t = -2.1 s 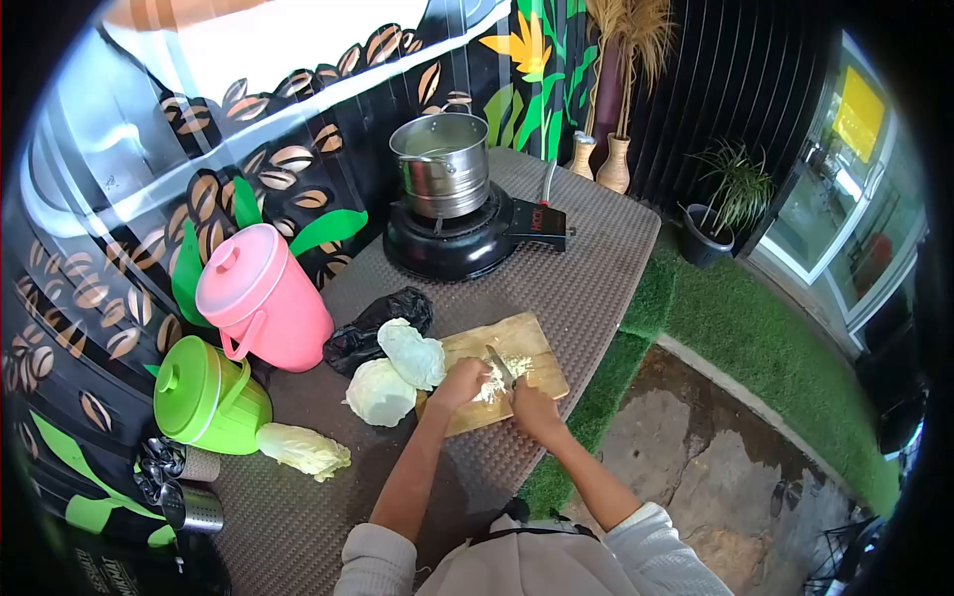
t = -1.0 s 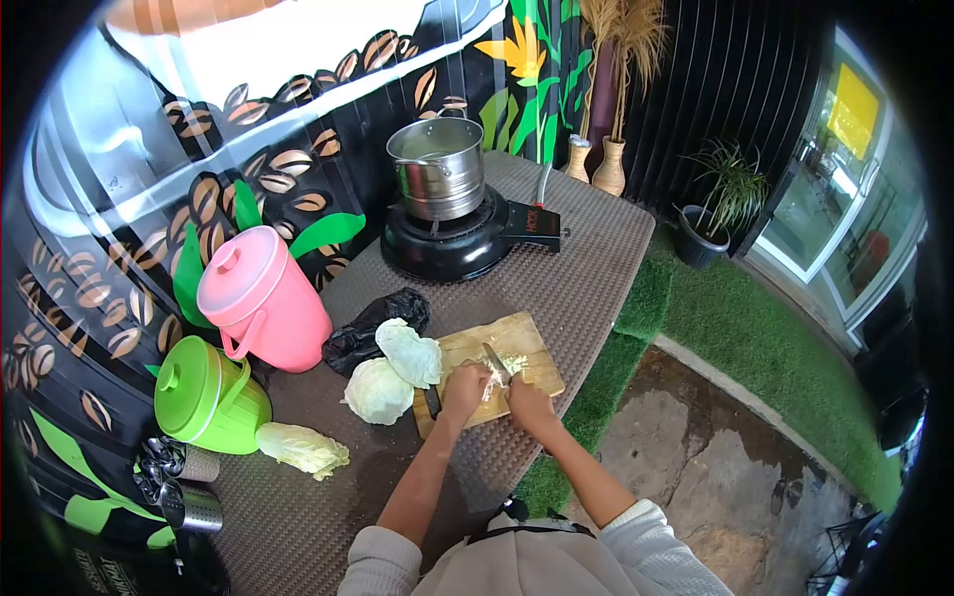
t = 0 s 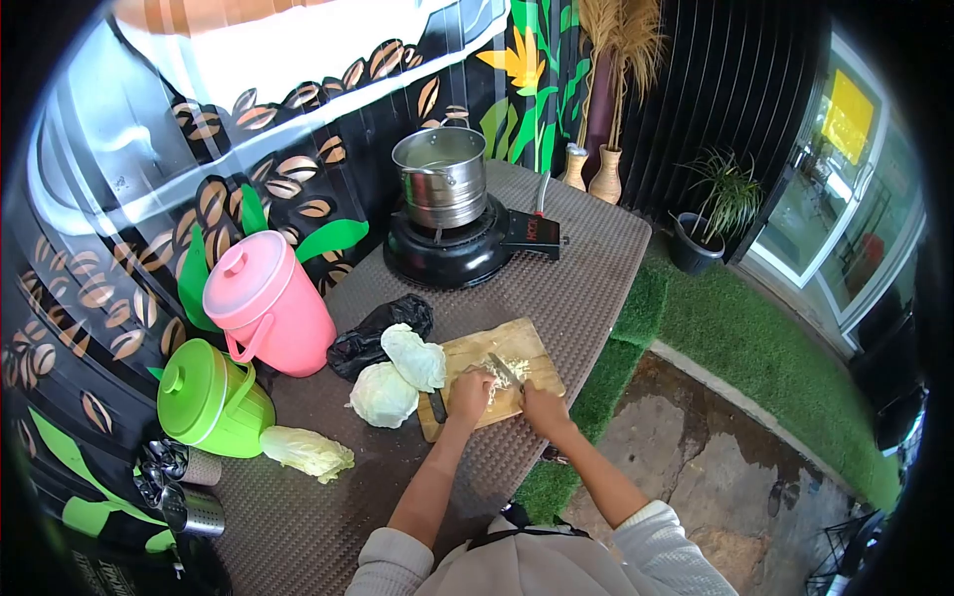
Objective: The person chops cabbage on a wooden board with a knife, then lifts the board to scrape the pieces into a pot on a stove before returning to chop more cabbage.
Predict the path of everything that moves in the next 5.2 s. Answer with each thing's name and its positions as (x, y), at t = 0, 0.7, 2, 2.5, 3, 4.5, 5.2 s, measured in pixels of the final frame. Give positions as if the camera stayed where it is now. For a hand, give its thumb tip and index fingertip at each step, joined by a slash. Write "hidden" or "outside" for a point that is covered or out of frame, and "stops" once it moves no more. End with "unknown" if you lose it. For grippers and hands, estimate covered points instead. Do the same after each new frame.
right hand: (517, 395)/(525, 389) (505, 392)/(515, 388) (509, 416)/(516, 406) (507, 410)/(513, 404) (503, 411)/(511, 407) (507, 402)/(518, 397) (507, 411)/(515, 407)

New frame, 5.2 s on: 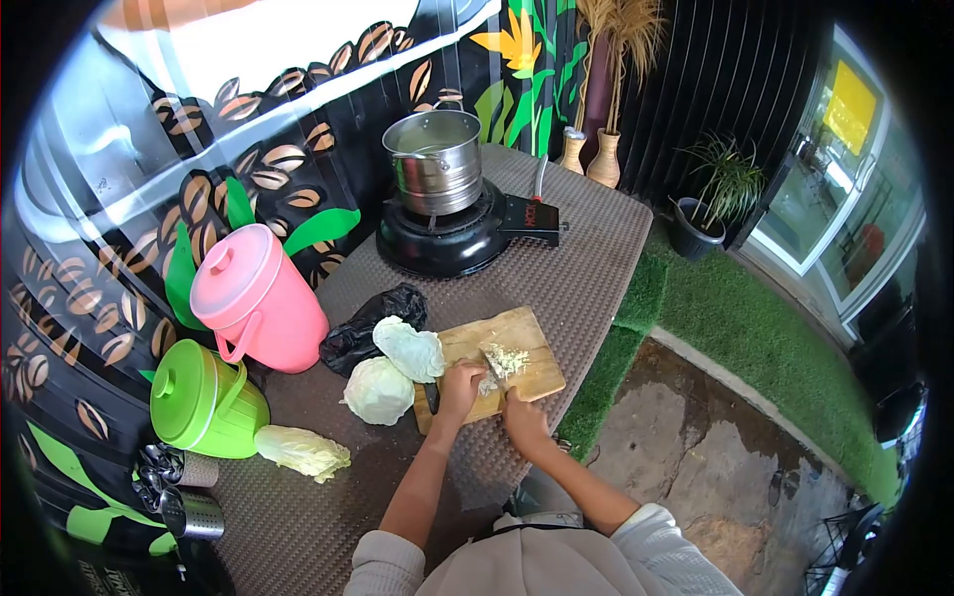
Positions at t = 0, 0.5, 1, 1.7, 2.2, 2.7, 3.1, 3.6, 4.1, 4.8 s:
right hand: (506, 406)/(514, 402) (501, 400)/(511, 393) (506, 392)/(513, 385) (516, 394)/(525, 388) (512, 391)/(522, 386) (507, 387)/(515, 380) (504, 388)/(511, 381) (506, 390)/(509, 375) (505, 403)/(513, 394) (502, 396)/(510, 389)

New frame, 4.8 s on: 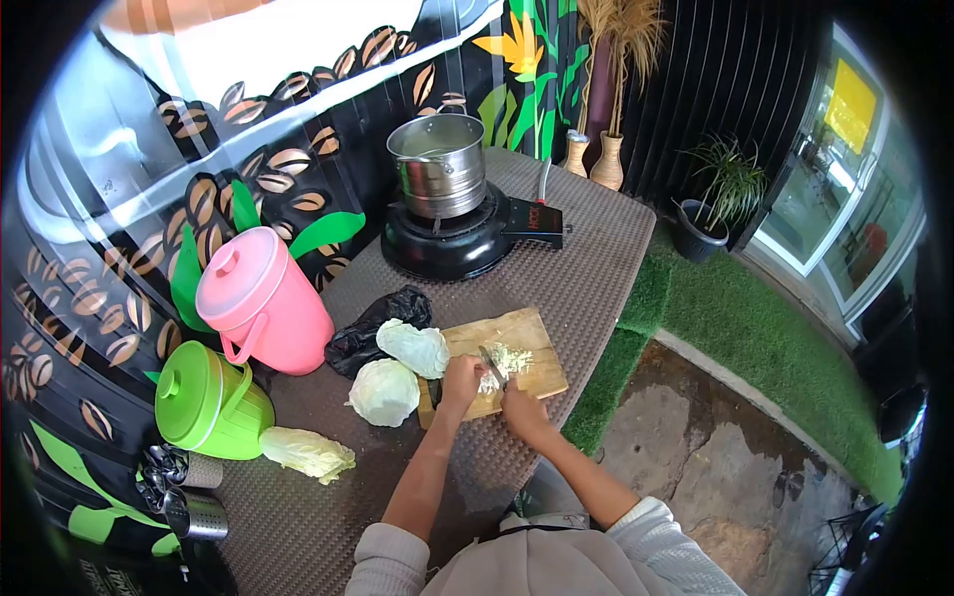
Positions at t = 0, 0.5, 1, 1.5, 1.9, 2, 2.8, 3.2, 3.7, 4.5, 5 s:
left hand: (480, 369)/(486, 368) (485, 369)/(486, 365) (487, 372)/(484, 366) (498, 382)/(489, 367) (492, 378)/(488, 374) (493, 376)/(489, 372) (483, 372)/(486, 369) stops

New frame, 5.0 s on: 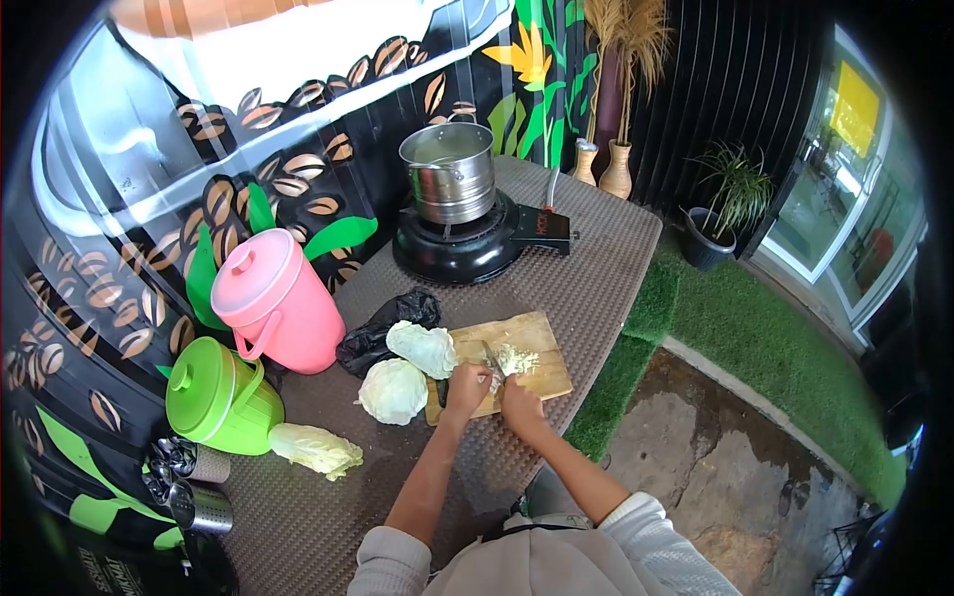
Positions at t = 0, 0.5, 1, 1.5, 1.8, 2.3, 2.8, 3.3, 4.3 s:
left hand: (489, 376)/(489, 372) (487, 376)/(488, 370) (484, 395)/(490, 377) (493, 392)/(492, 377) (494, 388)/(493, 379) (491, 386)/(492, 380) (491, 385)/(490, 379) (492, 392)/(489, 385) (487, 393)/(486, 386)

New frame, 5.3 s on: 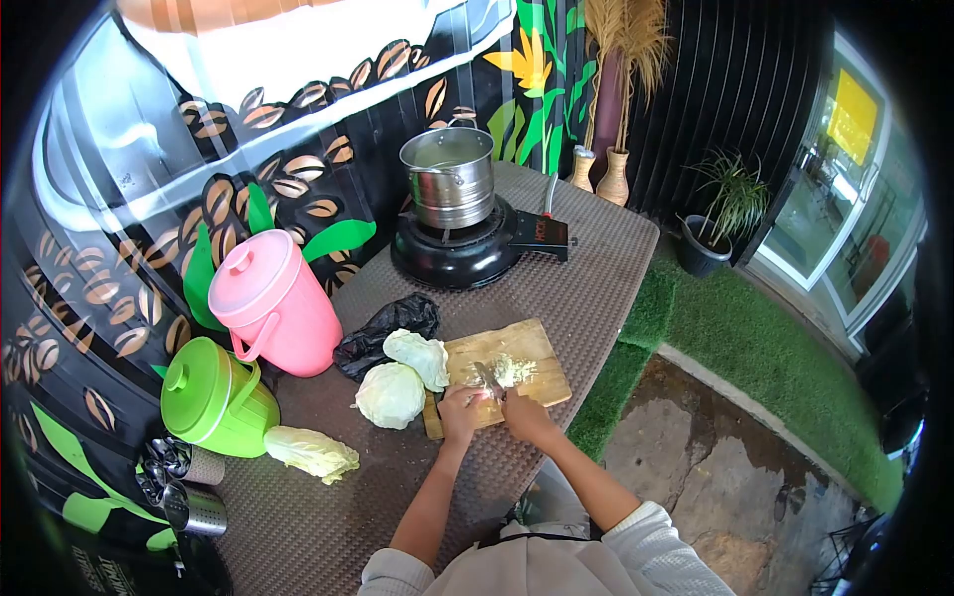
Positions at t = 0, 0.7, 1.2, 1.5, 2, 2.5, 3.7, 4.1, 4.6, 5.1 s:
kitchen knife: (490, 381) (487, 387) (486, 382) (486, 378) (487, 382) (484, 384) (482, 380) (489, 382) (498, 386) (513, 379)
left hand: (480, 396)/(480, 390) (479, 394)/(482, 391) (483, 396)/(482, 391) (484, 395)/(483, 391) (484, 397)/(482, 393) (483, 395)/(481, 391) (479, 395)/(479, 389) (464, 400)/(481, 377) (460, 406)/(467, 394) (475, 396)/(471, 388)
right hand: (507, 411)/(514, 400) (499, 423)/(509, 411) (503, 419)/(508, 409) (506, 409)/(511, 399) (500, 412)/(508, 399) (498, 418)/(505, 409) (495, 411)/(501, 404) (501, 408)/(509, 396) (509, 415)/(518, 411) (522, 408)/(532, 406)

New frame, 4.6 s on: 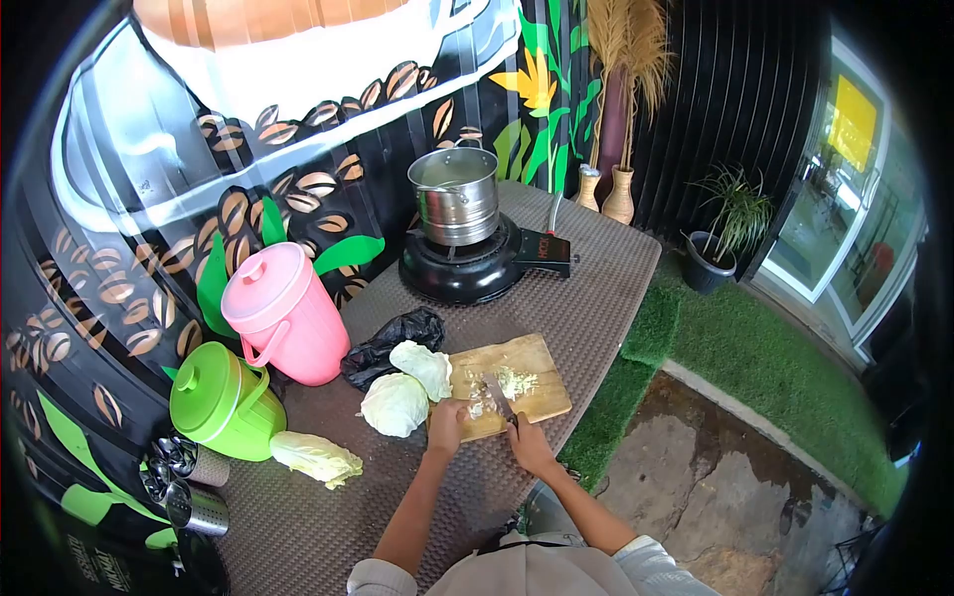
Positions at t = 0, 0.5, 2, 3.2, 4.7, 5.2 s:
kitchen knife: (499, 396) (513, 390) (517, 387) (491, 393) stops
left hand: (462, 415)/(469, 404) (477, 406)/(473, 398) (485, 407)/(488, 384) (483, 402)/(485, 397) stops
right hand: (509, 425)/(518, 421) (522, 418)/(532, 417) (530, 419)/(540, 416) (507, 425)/(511, 417) (499, 409)/(507, 399) (502, 409)/(508, 400)

